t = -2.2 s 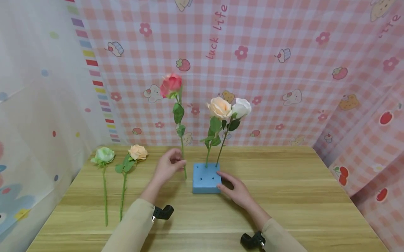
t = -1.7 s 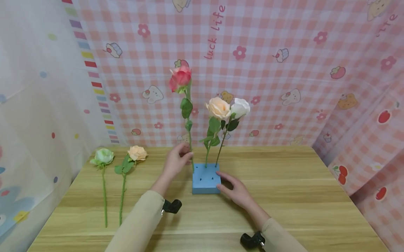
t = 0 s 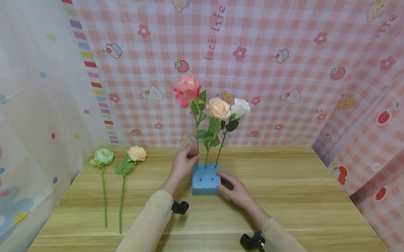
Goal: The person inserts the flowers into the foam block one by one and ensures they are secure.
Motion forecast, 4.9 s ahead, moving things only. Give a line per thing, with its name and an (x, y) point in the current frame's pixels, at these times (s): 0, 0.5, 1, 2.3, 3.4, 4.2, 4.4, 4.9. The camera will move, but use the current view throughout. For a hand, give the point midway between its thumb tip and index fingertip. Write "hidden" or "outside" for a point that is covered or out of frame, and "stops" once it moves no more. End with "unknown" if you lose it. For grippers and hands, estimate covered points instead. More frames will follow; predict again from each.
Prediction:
left hand: (198, 153) (198, 154) (198, 156) (197, 157) (179, 178) (139, 179) (130, 180) (112, 184)

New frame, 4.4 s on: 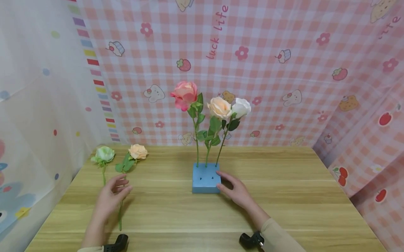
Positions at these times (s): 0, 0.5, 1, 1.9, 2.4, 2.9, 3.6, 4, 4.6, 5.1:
pale green rose: (104, 174) (104, 174) (104, 174) (104, 174) (104, 174) (110, 173) (103, 167) (105, 164) (113, 156) (130, 151)
left hand: (131, 177) (113, 181) (109, 188) (110, 193) (110, 194) (108, 193) (107, 192) (111, 190) (121, 182) (137, 177)

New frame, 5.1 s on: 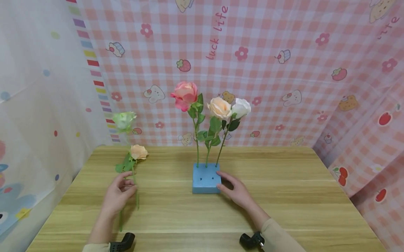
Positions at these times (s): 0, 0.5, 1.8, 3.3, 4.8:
pale green rose: (130, 152) (141, 148) (186, 143) (215, 137) (216, 137)
left hand: (138, 177) (151, 178) (186, 174) (211, 163) (213, 161)

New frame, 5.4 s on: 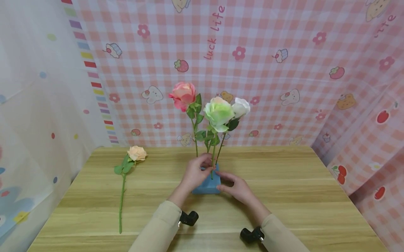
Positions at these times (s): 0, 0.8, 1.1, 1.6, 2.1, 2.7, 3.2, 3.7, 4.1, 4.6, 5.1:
pale green rose: (215, 137) (223, 146) stops
left hand: (213, 161) (215, 168) (214, 169) (214, 169) (208, 170) (189, 173) (169, 178) (145, 179) (130, 181) (123, 187) (126, 194)

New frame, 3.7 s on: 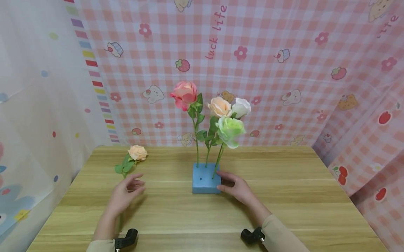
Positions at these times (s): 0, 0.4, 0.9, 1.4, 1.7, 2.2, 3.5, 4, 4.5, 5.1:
peach rose with leaves: (125, 174) (125, 174) (125, 174) (125, 174) (125, 174) (126, 175) (130, 172) (135, 168) (144, 153) (158, 139)
left hand: (146, 179) (131, 181) (124, 186) (127, 193) (128, 194) (127, 194) (131, 188) (136, 183) (151, 177) (170, 169)

